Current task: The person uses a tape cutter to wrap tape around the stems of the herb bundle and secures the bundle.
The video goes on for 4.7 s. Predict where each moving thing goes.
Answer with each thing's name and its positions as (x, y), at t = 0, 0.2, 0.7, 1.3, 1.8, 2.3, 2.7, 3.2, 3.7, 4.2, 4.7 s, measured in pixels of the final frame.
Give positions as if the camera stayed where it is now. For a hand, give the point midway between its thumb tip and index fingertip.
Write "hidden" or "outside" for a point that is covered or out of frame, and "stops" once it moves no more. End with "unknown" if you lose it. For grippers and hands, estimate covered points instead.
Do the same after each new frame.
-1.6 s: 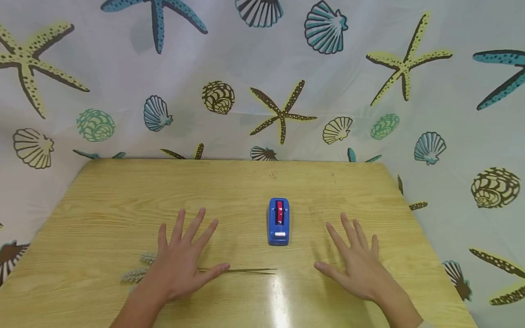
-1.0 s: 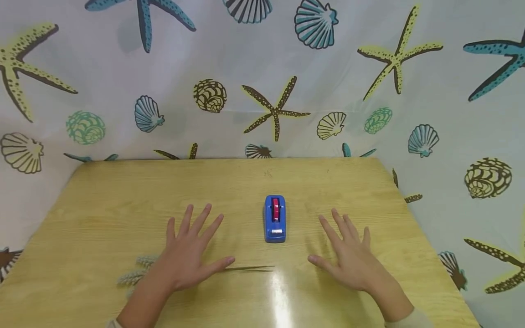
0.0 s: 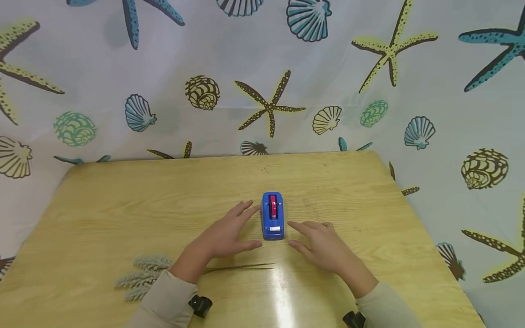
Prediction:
strip of clear tape: hidden hidden hidden hidden (274, 224) (275, 225) (275, 227) (275, 232) (275, 235) (276, 238) (277, 242)
left hand: (248, 218) (250, 215) (255, 211) stops
right hand: (273, 225) (267, 223) (265, 223) (260, 220) (259, 219) (259, 220) (260, 224) (262, 230) (262, 235) (262, 241) (262, 246)

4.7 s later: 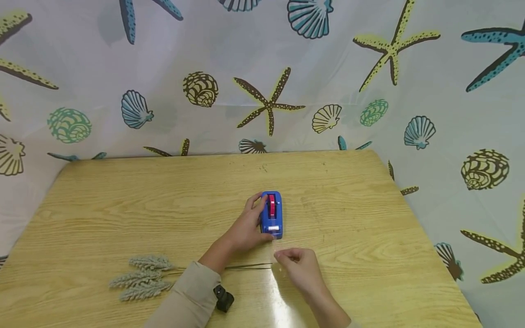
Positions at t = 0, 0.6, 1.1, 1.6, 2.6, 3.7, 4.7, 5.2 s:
dried herb bundle with thin stems: (162, 274) (162, 274) (162, 273) (162, 273) (208, 263) (221, 260) (220, 260) (222, 254)
left hand: (257, 209) (257, 210) (223, 249) (204, 262) (248, 250) (260, 249) stops

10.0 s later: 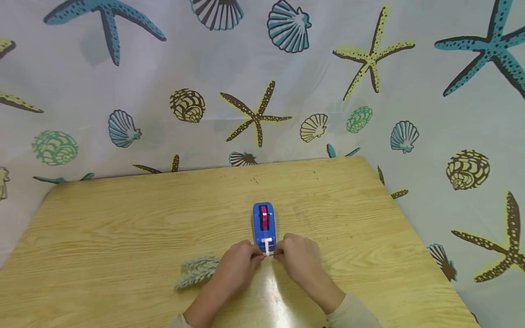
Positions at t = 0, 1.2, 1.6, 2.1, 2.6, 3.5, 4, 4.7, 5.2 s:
dried herb bundle with thin stems: (214, 267) (214, 264) (214, 266) (213, 259) (213, 259) (211, 259) (211, 258) (211, 253) (212, 254)
left hand: (250, 249) (249, 246) (249, 246) (247, 246) (246, 245) (244, 242) (245, 240) stops

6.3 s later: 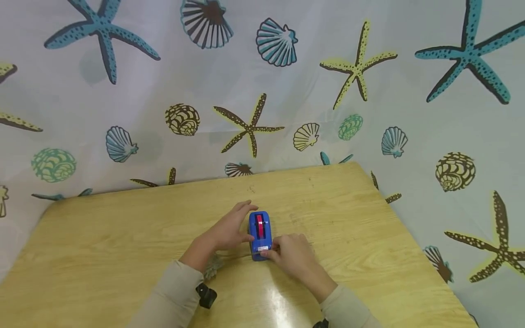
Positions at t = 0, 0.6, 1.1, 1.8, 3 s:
dried herb bundle with thin stems: (215, 265) (217, 264) (216, 266) (201, 268) (201, 286)
strip of clear tape: (263, 251) (263, 252) (264, 256) (263, 260) (265, 278)
left hand: (244, 217) (247, 217) (246, 217) (241, 256) (248, 269)
right hand: (253, 246) (253, 247) (253, 251) (252, 256) (254, 269)

